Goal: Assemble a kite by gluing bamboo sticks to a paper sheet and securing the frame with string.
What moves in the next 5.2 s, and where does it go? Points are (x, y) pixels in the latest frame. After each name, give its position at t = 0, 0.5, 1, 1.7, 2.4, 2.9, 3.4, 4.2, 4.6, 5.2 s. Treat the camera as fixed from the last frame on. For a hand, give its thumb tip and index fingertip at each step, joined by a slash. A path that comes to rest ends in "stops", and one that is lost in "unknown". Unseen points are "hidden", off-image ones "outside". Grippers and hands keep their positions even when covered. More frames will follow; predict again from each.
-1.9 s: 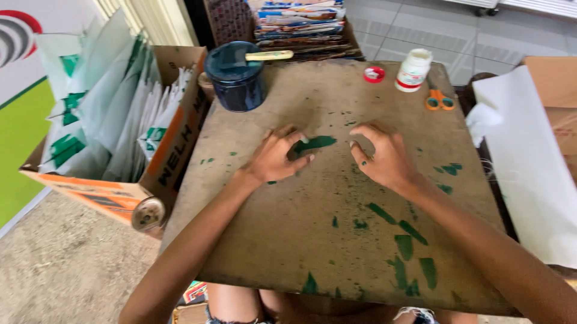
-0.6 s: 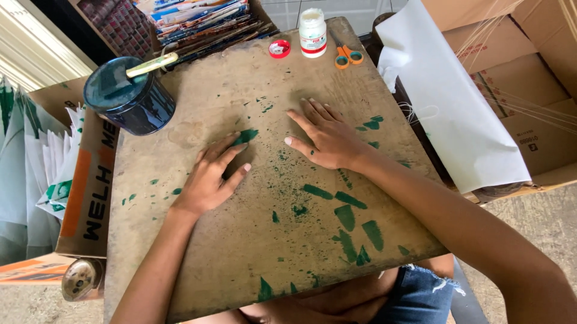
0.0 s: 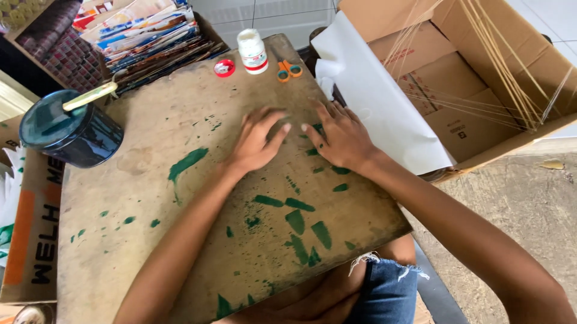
translucent white paper sheet: (380, 97) (380, 97) (380, 97) (372, 91) (379, 116) (377, 118) (377, 119) (377, 119) (376, 111) (376, 110)
left hand: (290, 124)/(291, 114) (333, 82)/(334, 80) (332, 83)/(315, 90) (351, 109)/(356, 99) (327, 61)/(326, 55) (346, 78)/(337, 77) (339, 90)/(347, 77) (339, 91)/(346, 79) (343, 85)/(350, 77) (339, 81)/(348, 74)
right hand: (305, 126)/(312, 101) (346, 130)/(337, 108) (337, 116)/(338, 96) (360, 137)/(366, 114) (349, 96)/(348, 83) (345, 106)/(350, 88) (349, 106)/(348, 92) (358, 103)/(351, 88) (355, 95)/(351, 81) (355, 97)/(355, 80)

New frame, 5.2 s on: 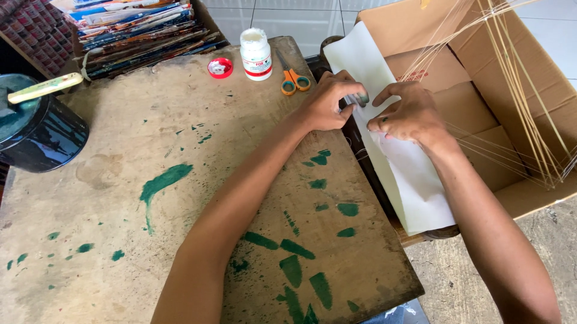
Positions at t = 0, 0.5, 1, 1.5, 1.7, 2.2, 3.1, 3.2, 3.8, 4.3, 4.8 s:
translucent white paper sheet: (389, 144) (389, 144) (400, 146) (399, 148) (402, 151) (404, 146) (396, 132) (396, 137) (385, 145) (335, 173) (270, 213)
left hand: (352, 106)/(364, 100) (352, 103)/(364, 102) (355, 84)/(361, 84) (363, 59)/(378, 60) (362, 56)/(377, 57) (364, 52)/(380, 53) (356, 22)/(368, 35) (355, 10)/(372, 20) (272, 13)/(290, 20) (202, 98)/(217, 96) (111, 169)/(127, 166)
right hand: (371, 131)/(372, 110) (362, 125)/(370, 109) (374, 120)/(379, 101) (377, 131)/(394, 109) (375, 133)/(380, 106) (371, 157)/(362, 124) (399, 144)/(391, 122) (397, 142)/(392, 119) (315, 184)/(300, 155) (216, 280)/(193, 252) outside

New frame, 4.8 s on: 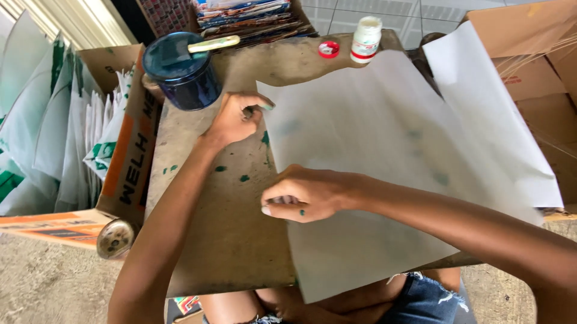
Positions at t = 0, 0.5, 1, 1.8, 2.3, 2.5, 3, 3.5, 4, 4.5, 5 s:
translucent white paper sheet: (374, 167) (310, 176) (302, 179) (308, 172) (313, 172) (314, 172) (314, 171) (316, 168) (318, 170) (316, 168) (316, 166)
left hand: (259, 110)/(271, 110) (217, 118)/(222, 109) (217, 119)/(219, 110) (228, 111)/(231, 102) (228, 113)/(233, 105) (228, 115)/(233, 107) (228, 113)/(235, 108) (297, 138)/(283, 102) (299, 154)/(285, 114) (296, 152)/(283, 111) (287, 145)/(272, 107)
right hand: (270, 209)/(282, 217) (191, 209)/(206, 219) (251, 167)/(242, 163) (317, 125)/(315, 101) (324, 119)/(323, 97) (326, 117)/(325, 93) (334, 111)/(332, 88) (327, 131)/(324, 106) (329, 135)/(326, 109) stops

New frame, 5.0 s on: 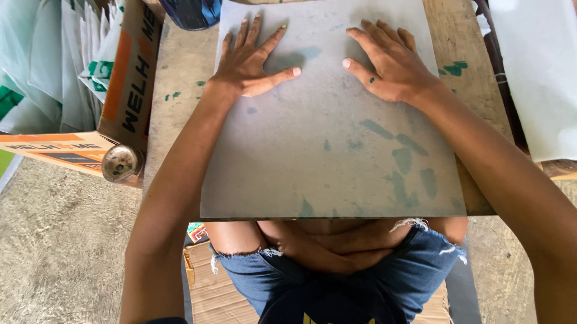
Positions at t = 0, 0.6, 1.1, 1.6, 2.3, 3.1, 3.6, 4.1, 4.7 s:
translucent white paper sheet: (328, 101) (329, 101) (416, 49) stops
left hand: (298, 72)/(284, 25) (286, 65)/(269, 19) (342, 41)/(348, 30) (419, 29)/(423, 22) (498, 28)/(491, 24) (526, 26)/(518, 22) outside outside outside
right hand: (348, 62)/(349, 31) (351, 50)/(347, 22) outside/(432, 14) outside/(485, 1) (485, 33)/(485, 27) (555, 15)/outside outside outside outside

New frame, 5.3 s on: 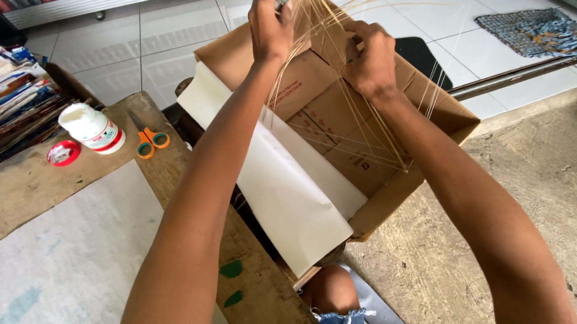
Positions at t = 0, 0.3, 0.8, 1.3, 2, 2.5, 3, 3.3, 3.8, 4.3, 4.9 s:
bamboo and string kite frame: (329, 40) (330, 31) (349, 27) (348, 25) (330, 19) (333, 31) (349, 39) (345, 30) (284, 24) (247, 12) (84, 92)
bamboo and string kite frame: (325, 36) (325, 26) (345, 17) (346, 14) (325, 14) (328, 24) (345, 29) (342, 19) (282, 14) outside (110, 64)
left hand: (285, 5)/(281, 2) outside outside outside outside outside/(310, 6) (353, 34)/(352, 30) (330, 18)/(340, 10) outside outside (107, 47)/(135, 35)
right hand: (355, 47)/(346, 25) (361, 56)/(346, 27) (365, 40)/(352, 12) (357, 65)/(362, 15) (372, 101)/(351, 70) (374, 106)/(357, 88) (375, 90)/(356, 61) (370, 80)/(346, 45) (317, 99)/(300, 45) (263, 100)/(253, 96) (88, 13)/(88, 3)

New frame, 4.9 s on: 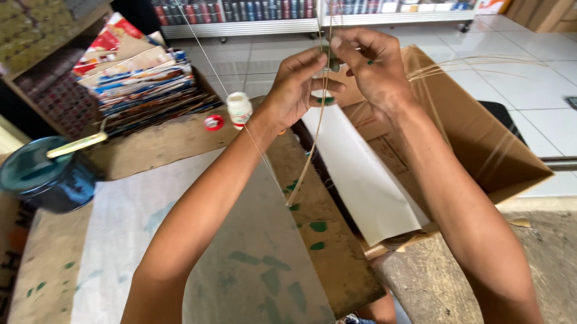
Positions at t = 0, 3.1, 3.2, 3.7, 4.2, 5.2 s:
bamboo and string kite frame: (325, 76) (203, 192) (203, 207) (213, 231) stops
bamboo and string kite frame: (322, 67) (300, 117) (300, 140) (181, 97) (314, 72) (407, 90)
left hand: (328, 58)/(338, 55) (154, 60)/(154, 81) (151, 67)/(158, 81) (172, 58)/(191, 71) (306, 37)/(314, 52) (403, 63)/(403, 71)
right hand: (332, 41)/(330, 36) (191, 164)/(187, 162) (187, 175)/(183, 177) (229, 175)/(215, 171) (340, 144)/(340, 136) (426, 154)/(426, 148)

